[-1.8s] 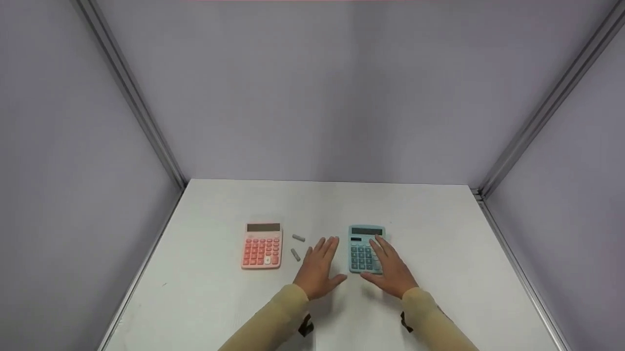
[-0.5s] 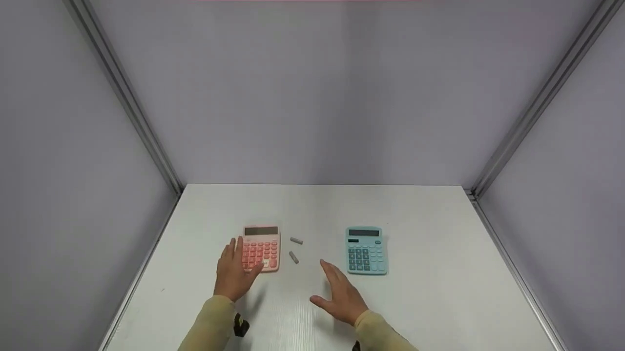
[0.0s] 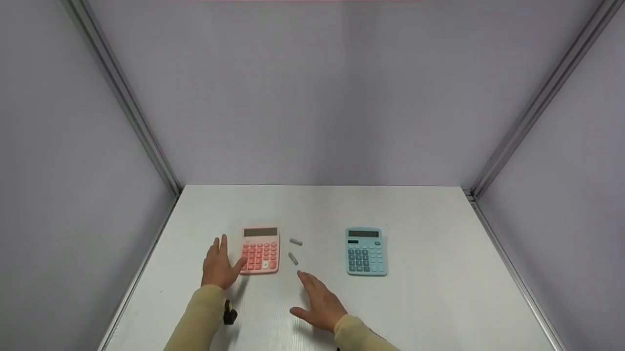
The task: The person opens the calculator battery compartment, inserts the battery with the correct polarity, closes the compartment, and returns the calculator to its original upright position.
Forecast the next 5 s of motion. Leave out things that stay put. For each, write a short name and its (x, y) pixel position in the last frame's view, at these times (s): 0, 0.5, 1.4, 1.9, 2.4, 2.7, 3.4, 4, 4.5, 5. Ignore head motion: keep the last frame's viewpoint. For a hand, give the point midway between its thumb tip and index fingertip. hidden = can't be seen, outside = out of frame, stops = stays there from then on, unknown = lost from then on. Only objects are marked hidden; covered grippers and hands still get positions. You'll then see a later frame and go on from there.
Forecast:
pink calculator: (261, 251) (261, 251) (261, 251) (261, 251) (261, 251) (265, 252) (262, 260) (266, 272) (275, 285) (294, 293)
left hand: (232, 247) (236, 238) (252, 228) (254, 233) (253, 235) (254, 236) (252, 241) (252, 257) (258, 274) (278, 288)
right hand: (293, 290) (278, 295) (277, 287) stops

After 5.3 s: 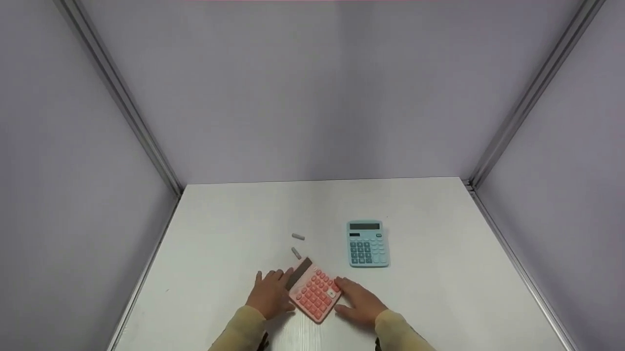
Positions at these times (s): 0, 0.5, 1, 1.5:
pink calculator: (313, 291) (325, 294) (330, 294) (331, 293)
left hand: (292, 290) (302, 290) (308, 301) (308, 302)
right hand: (332, 295) (341, 298) stops

